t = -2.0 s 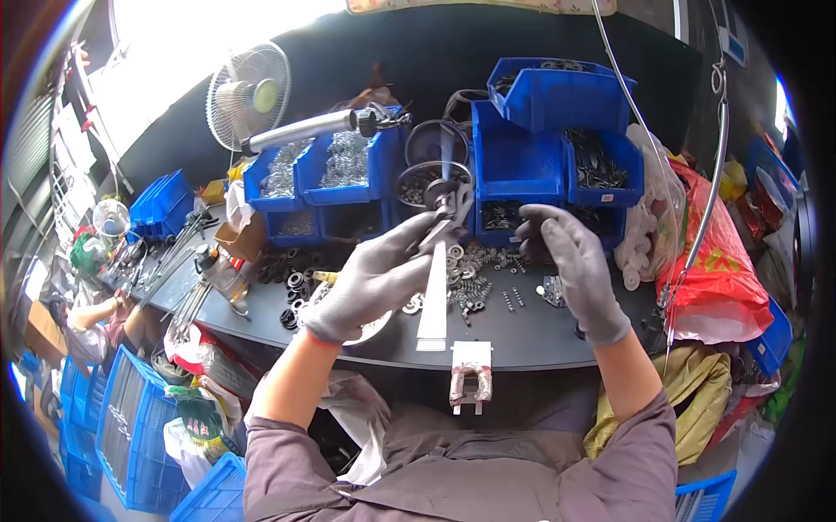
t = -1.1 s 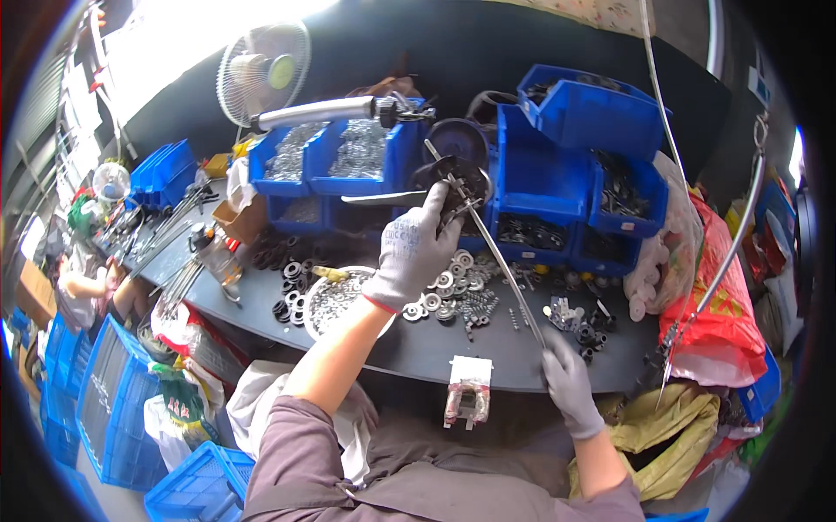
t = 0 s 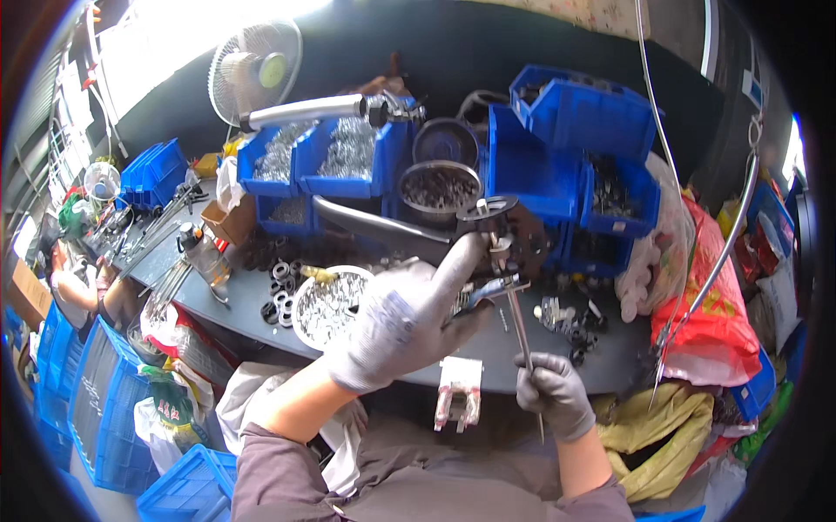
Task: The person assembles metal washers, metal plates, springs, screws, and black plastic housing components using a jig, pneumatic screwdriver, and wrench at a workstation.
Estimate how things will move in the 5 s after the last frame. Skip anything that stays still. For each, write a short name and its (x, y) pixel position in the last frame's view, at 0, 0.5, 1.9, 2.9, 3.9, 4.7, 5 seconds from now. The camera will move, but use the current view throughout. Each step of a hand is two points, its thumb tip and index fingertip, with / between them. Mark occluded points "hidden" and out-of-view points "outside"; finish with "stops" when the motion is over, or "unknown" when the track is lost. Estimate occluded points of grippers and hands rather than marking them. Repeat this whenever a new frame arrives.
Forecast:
black lever handle assembly with long metal rod: (489, 248) (434, 441) (425, 448) stops
black plastic ring collar: hidden hidden (673, 465) (527, 359) (511, 357) (458, 407) (454, 411)
left hand: (471, 313)/(464, 232) (448, 475)/(465, 448) (469, 346)/(480, 325) (280, 335)/(274, 326) (391, 390)/(393, 358) (464, 432)/(455, 374) (461, 438)/(466, 388)
right hand: (535, 372)/(513, 362) (456, 439)/(461, 440) (675, 462)/(683, 457) (546, 347)/(547, 336) (525, 348)/(529, 336) (464, 434)/(467, 424) (485, 417)/(480, 397)

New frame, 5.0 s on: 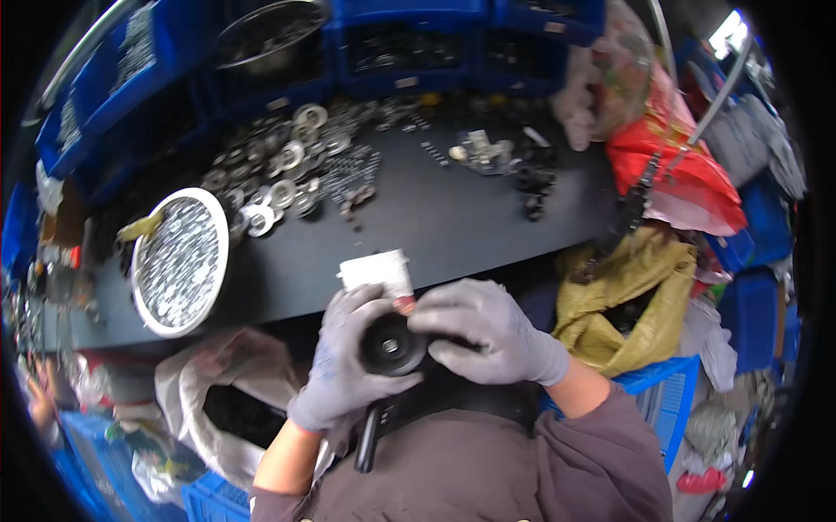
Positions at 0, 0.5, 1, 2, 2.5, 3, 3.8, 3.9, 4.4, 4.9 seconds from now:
black plastic ring collar: (391, 346) (395, 339) (403, 343) (390, 343) (405, 333) (407, 330) (419, 336) stops
black disc with holes: hidden (526, 222) (412, 330) (389, 343) (402, 333) (405, 331) (416, 339) stops
black pneumatic screwdriver: (624, 219) (624, 219) (624, 219) (624, 219) (635, 215) (574, 337) (459, 326) (436, 343) (385, 360) (383, 347)
left hand: (416, 378)/(393, 307) (423, 380)/(378, 292) (435, 365)/(407, 299) (419, 370)/(394, 307) (431, 364)/(407, 300) (432, 359)/(406, 299) unknown
right hand: (439, 347)/(420, 323) (519, 218)/(527, 198) (426, 353)/(417, 337) (477, 330)/(486, 297) (609, 226)/(635, 209) (636, 366)/(579, 179) (476, 363)/(439, 208) (462, 381)/(421, 224) (411, 386)/(387, 249) (412, 377)/(388, 240)

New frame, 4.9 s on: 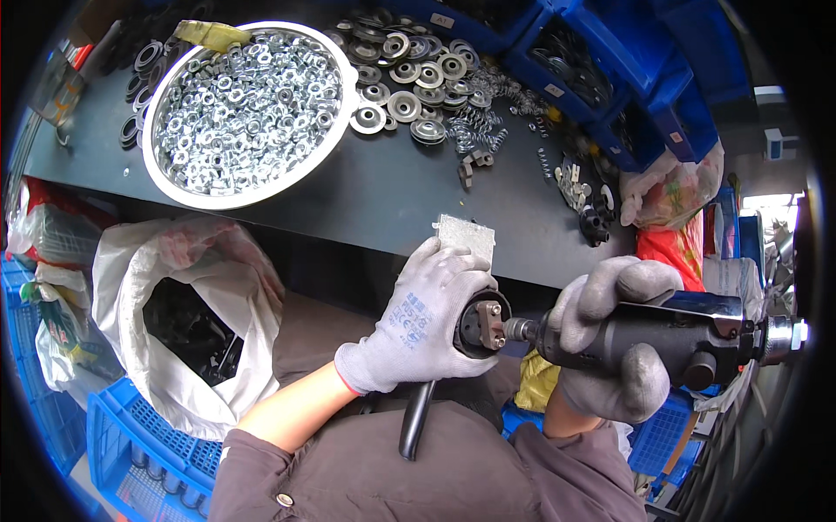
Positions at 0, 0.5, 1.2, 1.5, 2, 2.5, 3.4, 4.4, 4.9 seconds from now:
black lever handle assembly with long metal rod: (419, 402) (419, 402) (419, 402) (419, 402) (419, 402) (419, 402) (419, 402) (348, 381) (334, 414)
black plastic ring collar: (481, 324) (478, 322) (477, 318) (472, 316) (468, 312) (473, 319) (470, 309) (468, 318) (471, 320)
black disc with holes: (475, 325) (470, 320) (463, 305) (451, 300) (439, 288) (444, 304) (432, 279) (397, 303) (381, 326)
black pneumatic screwdriver: (653, 337) (654, 346) (654, 343) (655, 348) (638, 304) (647, 317) (695, 354) (661, 282) (661, 282)
left hand: (487, 353)/(497, 285) (485, 350)/(492, 288) (482, 345)/(488, 284) (479, 346)/(485, 282) (474, 345)/(479, 277) (475, 349)/(487, 277) (471, 334)/(476, 272) (458, 352)/(472, 263) (460, 358)/(478, 287)
right hand: (646, 363)/(636, 250) (638, 392)/(619, 279) (619, 346)/(609, 260) (608, 341)/(601, 266) (600, 278)/(611, 224) (612, 311)/(594, 226) (686, 355)/(688, 283) (367, 304)/(366, 287) (358, 308)/(351, 296)

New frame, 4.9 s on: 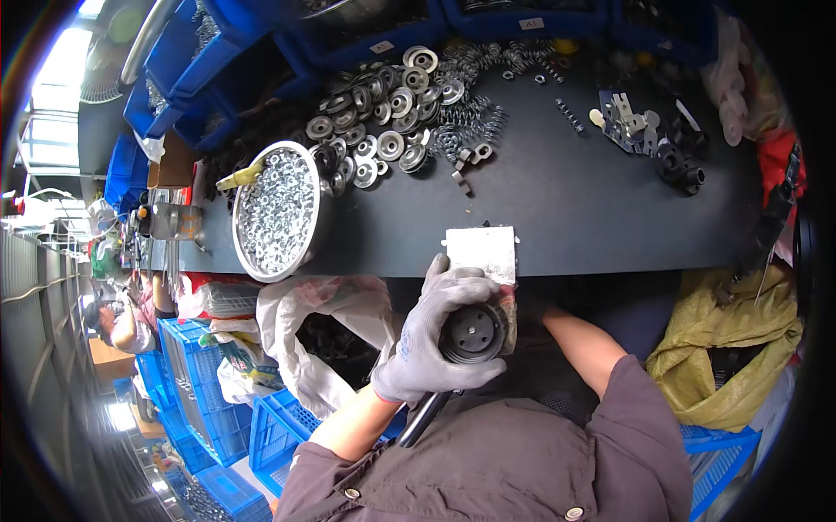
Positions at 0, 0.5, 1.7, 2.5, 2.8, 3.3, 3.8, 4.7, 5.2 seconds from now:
black lever handle assembly with long metal rod: (428, 408) (430, 411) (457, 367) (457, 367) (458, 395) (473, 399) (466, 401) stops
black disc with holes: (472, 330) (473, 339) (475, 311) hidden hidden hidden hidden hidden hidden
small metal sleeve nut: hidden hidden hidden (521, 351) (490, 352) (483, 355) (481, 350) (475, 357) (492, 347)
left hand: (495, 366)/(491, 294) (496, 371)/(490, 296) (441, 105)/(452, 125) (426, 317)/(454, 272) (505, 343)/(510, 319) (512, 340)/(509, 323) stops
right hand: (483, 311)/(480, 299) (462, 323)/(457, 315) (534, 352)/(537, 335) (527, 358)/(532, 305) (493, 366)/(474, 337) (487, 369)/(466, 339) (472, 365)/(471, 325) (480, 377)/(452, 346) (492, 362)/(478, 329)

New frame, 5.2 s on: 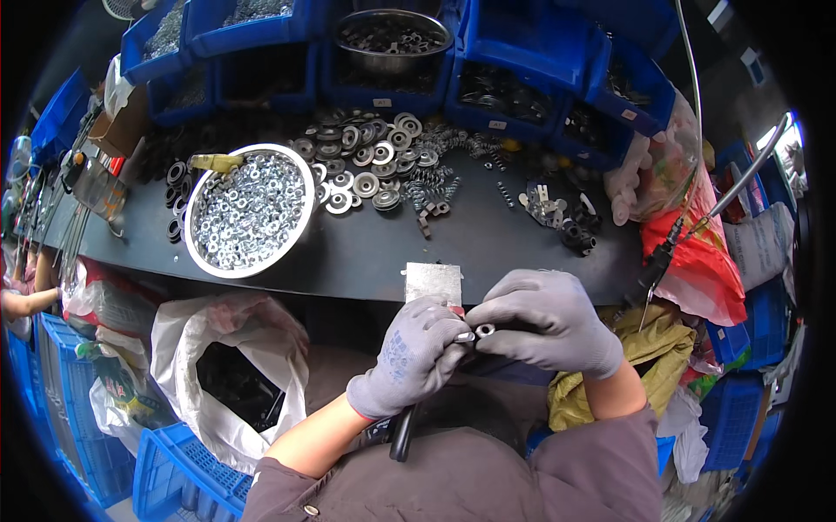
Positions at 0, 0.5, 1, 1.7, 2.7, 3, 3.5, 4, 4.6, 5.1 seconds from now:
small metal sleeve nut: (485, 331) (484, 327) (464, 341) (470, 336) (468, 338) stops
left hand: (465, 349)/(468, 335) (467, 344)/(470, 333) (467, 347)/(471, 333) (459, 350)/(468, 334) (460, 349)/(471, 331) (466, 344)/(472, 331) (466, 346)/(476, 327) (462, 349)/(465, 340) (463, 350)/(467, 330) (465, 349)/(486, 313)
right hand: (483, 345)/(475, 318) (481, 350)/(472, 322) (474, 358)/(459, 330) (466, 354)/(461, 328) (470, 356)/(457, 331) (471, 366)/(455, 322) (471, 359)/(458, 319) (468, 358)/(453, 319) (457, 362)/(460, 333) (477, 352)/(454, 336)

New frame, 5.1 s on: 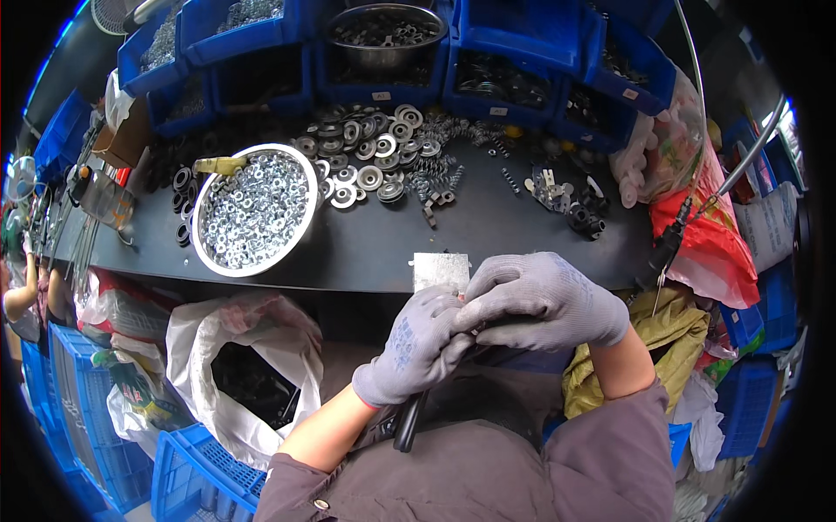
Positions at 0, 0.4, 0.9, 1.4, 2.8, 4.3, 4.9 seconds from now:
left hand: (474, 339)/(493, 301) (474, 339)/(476, 325) (473, 337)/(489, 310) (470, 338)/(492, 302) (470, 335)/(485, 312) (476, 341)/(481, 321) (474, 342)/(482, 327)
right hand: (484, 341)/(460, 325) (468, 353)/(467, 317) (476, 344)/(456, 317) (474, 348)/(460, 324) (481, 349)/(459, 309) (487, 345)/(470, 324) (477, 341)/(483, 298)

